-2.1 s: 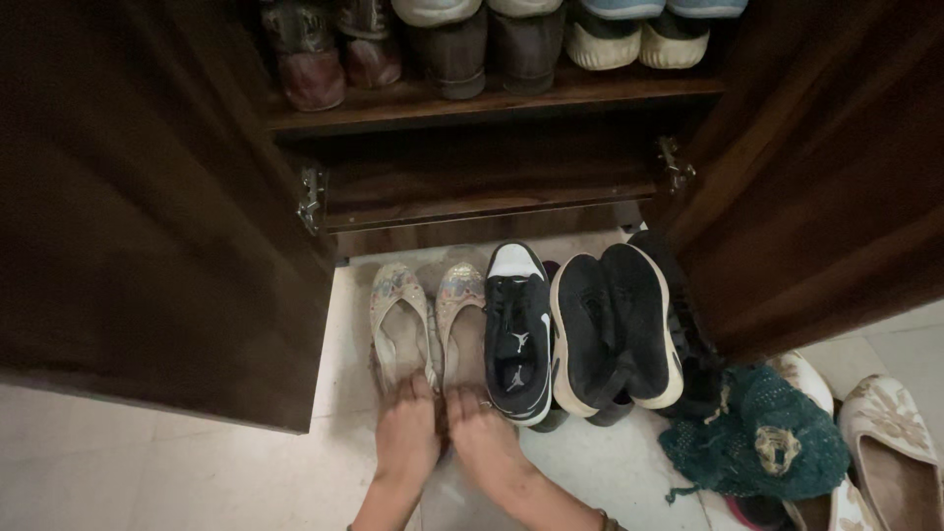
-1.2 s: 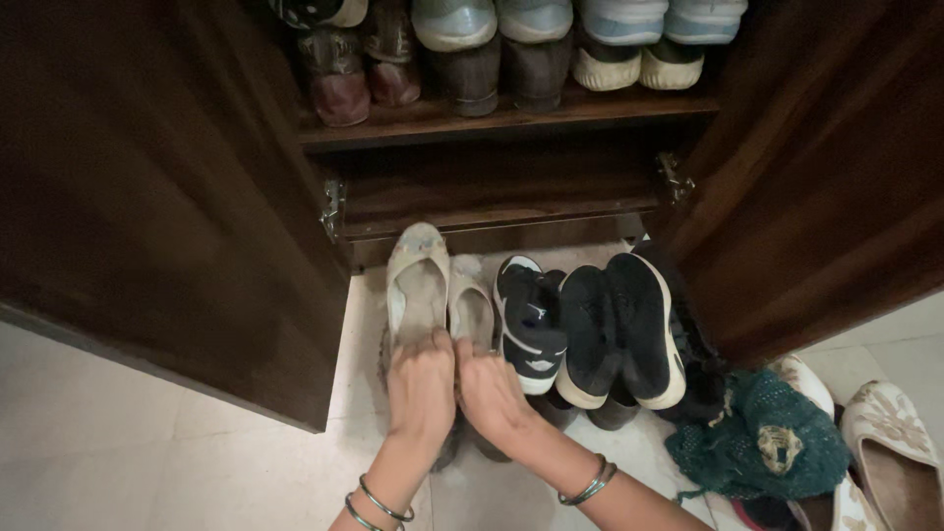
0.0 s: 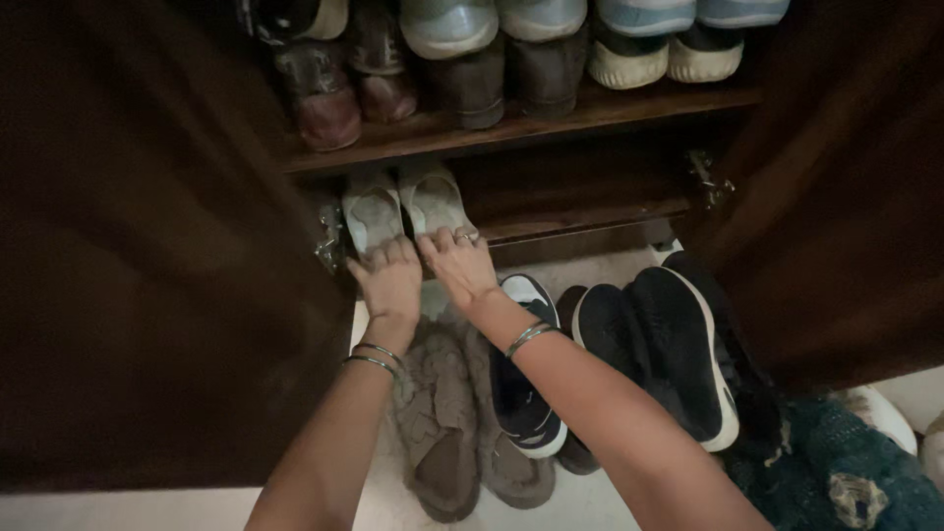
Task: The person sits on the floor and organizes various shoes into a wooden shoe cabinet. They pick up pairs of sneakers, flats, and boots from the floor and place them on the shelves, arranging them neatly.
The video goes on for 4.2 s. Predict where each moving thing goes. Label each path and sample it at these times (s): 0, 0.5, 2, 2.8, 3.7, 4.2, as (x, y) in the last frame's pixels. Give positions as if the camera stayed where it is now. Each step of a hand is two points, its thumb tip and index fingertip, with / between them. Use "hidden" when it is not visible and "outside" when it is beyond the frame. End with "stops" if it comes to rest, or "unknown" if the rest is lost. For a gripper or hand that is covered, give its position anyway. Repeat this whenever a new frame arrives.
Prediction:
beige embroidered flat: (373, 211) (377, 192) (393, 212) stops
black sneaker with cream sole: (612, 339) (612, 339) (612, 339) (612, 339) (639, 361) (647, 367)
black sneaker with cream sole: (684, 354) (684, 354) (684, 354) (684, 354) (700, 342) (704, 346)
left hand: (404, 262)/(397, 239) (403, 232)/(397, 210) (440, 277)/(435, 238) (631, 367)/(637, 324) (695, 462)/(677, 399) (687, 440)/(681, 391)
right hand: (435, 259)/(425, 237) (428, 232)/(419, 208) (453, 283)/(444, 238) (649, 362)/(653, 315) (720, 460)/(725, 395) (716, 448)/(720, 411)

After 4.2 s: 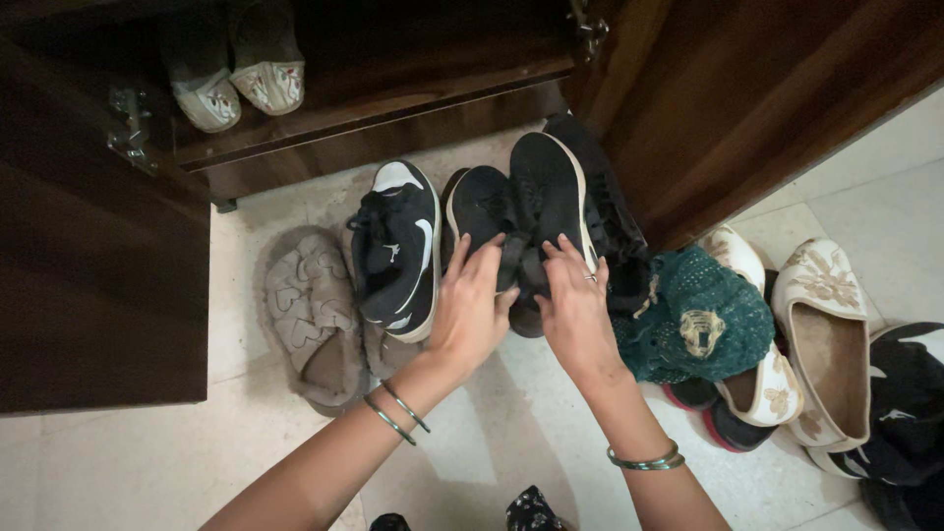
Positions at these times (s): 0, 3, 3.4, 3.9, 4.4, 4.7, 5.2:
black sneaker with cream sole: (482, 229) hidden (223, 50) (195, 50) stops
black sneaker with cream sole: (552, 209) hidden (261, 47) (263, 38) stops
left hand: (510, 292)/(502, 243) (237, 67)/(231, 67) (225, 79)/(192, 26) (300, 133)/(255, 77) (382, 238)/(357, 195) (409, 287)/(372, 238) (421, 336)/(392, 292)
right hand: (543, 300)/(545, 262) (283, 67)/(294, 60) (306, 77)/(281, 33) (310, 124)/(300, 63) (384, 211)/(389, 149) (438, 286)/(445, 231) (445, 327)/(453, 278)

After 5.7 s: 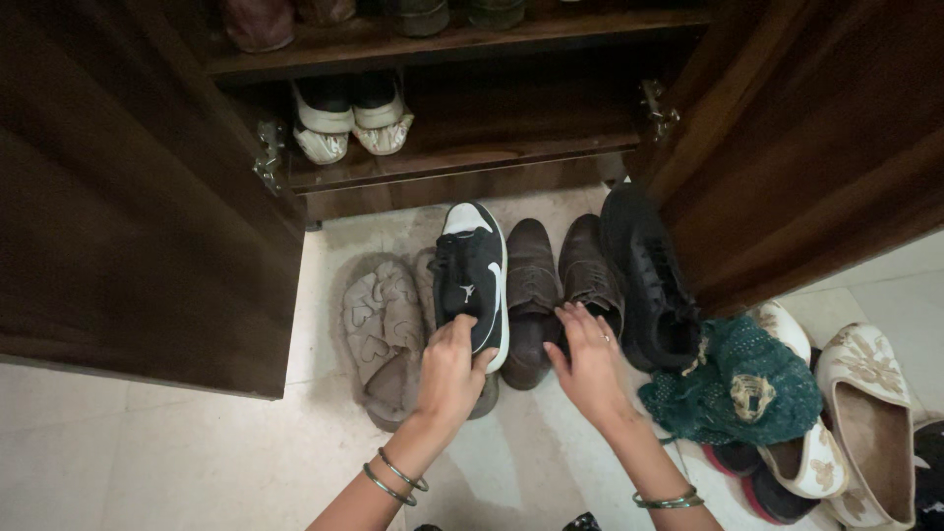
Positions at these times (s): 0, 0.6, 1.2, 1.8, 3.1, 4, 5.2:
black and white Jordan sneaker: (470, 286) (481, 274) (559, 176) (594, 100) (609, 76) (619, 88) (619, 88)
left hand: (491, 352)/(474, 324) (499, 342)/(488, 317) (564, 250)/(565, 240) (592, 152)/(600, 138) (597, 130)/(600, 71) (604, 166)/(607, 104) (843, 477)/(927, 458)
right hand: (548, 345)/(561, 308) (550, 351)/(563, 317) (592, 255)/(605, 216) (605, 170)/(614, 108) (618, 95)/(625, 67) (613, 143)/(624, 90) (891, 499)/outside

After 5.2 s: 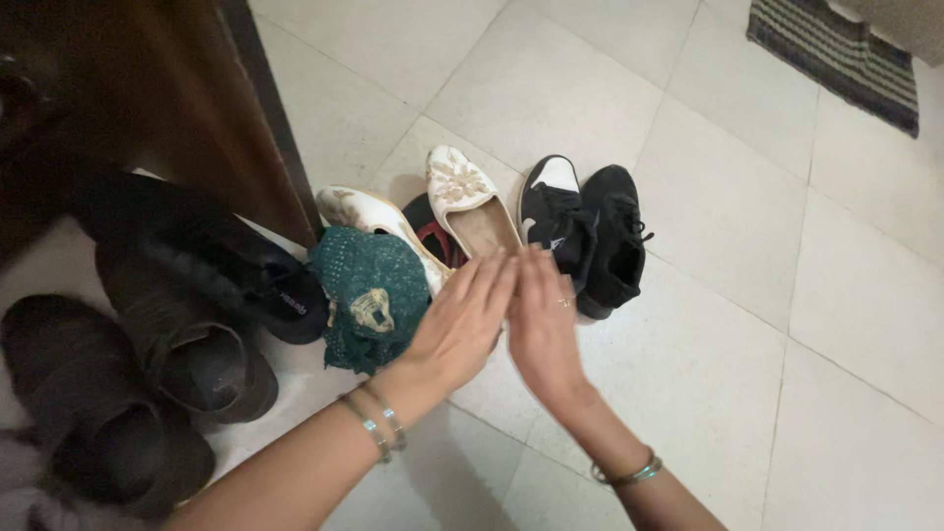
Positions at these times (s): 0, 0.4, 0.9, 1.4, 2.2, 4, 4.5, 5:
black and white Jordan sneaker: (552, 221) (552, 221) (568, 216) (564, 217) (267, 403) outside outside outside
left hand: (486, 314)/(506, 257) (543, 311)/(559, 259) (545, 309)/(555, 261) (524, 320)/(560, 240) (339, 524)/(310, 467) outside unknown
right hand: (518, 300)/(523, 250) (557, 289)/(568, 248) (563, 276)/(570, 260) (558, 305)/(566, 279) outside/(323, 483) unknown

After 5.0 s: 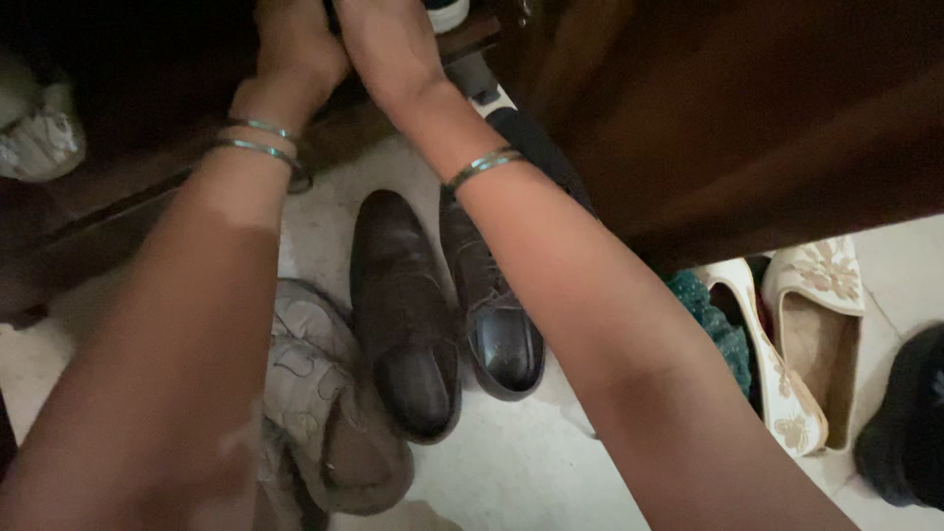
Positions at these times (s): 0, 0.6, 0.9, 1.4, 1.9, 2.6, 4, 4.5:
black and white Jordan sneaker: (333, 15) outside (251, 45) stops
gray fuzzy slipper: (197, 489) (197, 489) (197, 489) (197, 489) (197, 489) outside outside (5, 114)
gray fuzzy slipper: (332, 401) (332, 401) (332, 401) (332, 401) (332, 401) (291, 431) (229, 203) (209, 78)
right hand: (358, 10)/(354, 3) (368, 19)/outside (366, 83)/outside (397, 415)/(366, 339) outside/(333, 519) outside/(317, 530) (252, 377)/(247, 300) (236, 192)/(215, 142)

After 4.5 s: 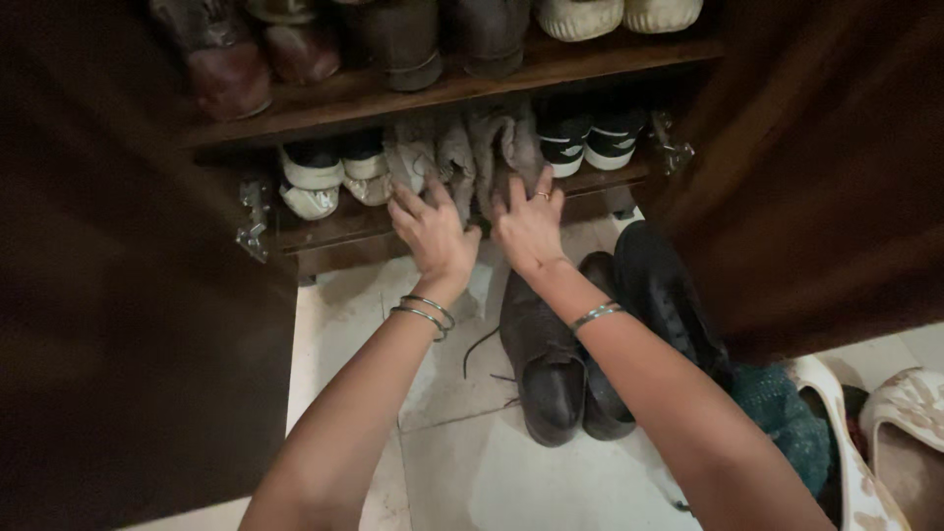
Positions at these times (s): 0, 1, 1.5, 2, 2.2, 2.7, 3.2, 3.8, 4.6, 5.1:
brown leather lace-up shoe: (541, 354) (541, 354) (541, 354) (541, 354) (541, 354) (541, 354) (538, 361) (523, 376) (446, 236) (423, 203)
brown leather lace-up shoe: (605, 361) (605, 361) (605, 361) (605, 361) (605, 361) (605, 361) (606, 353) (589, 361) (530, 224) (498, 185)
left hand: (478, 232)/(426, 176) (474, 183)/(448, 160) (477, 228)/(457, 185) (512, 347)/(500, 305) (544, 395)/(533, 349) (588, 468)/(578, 416) (565, 479)/(563, 451) (560, 480)/(555, 449) (489, 372)/(491, 341) (457, 292)/(455, 259)
right hand: (499, 224)/(498, 194) (485, 186)/(484, 164) (483, 232)/(478, 197) (522, 347)/(520, 299) (553, 397)/(553, 345) (597, 465)/(617, 413) (602, 464)/(613, 443) (588, 469)/(607, 439) (548, 360)/(559, 339) (501, 266)/(503, 239)

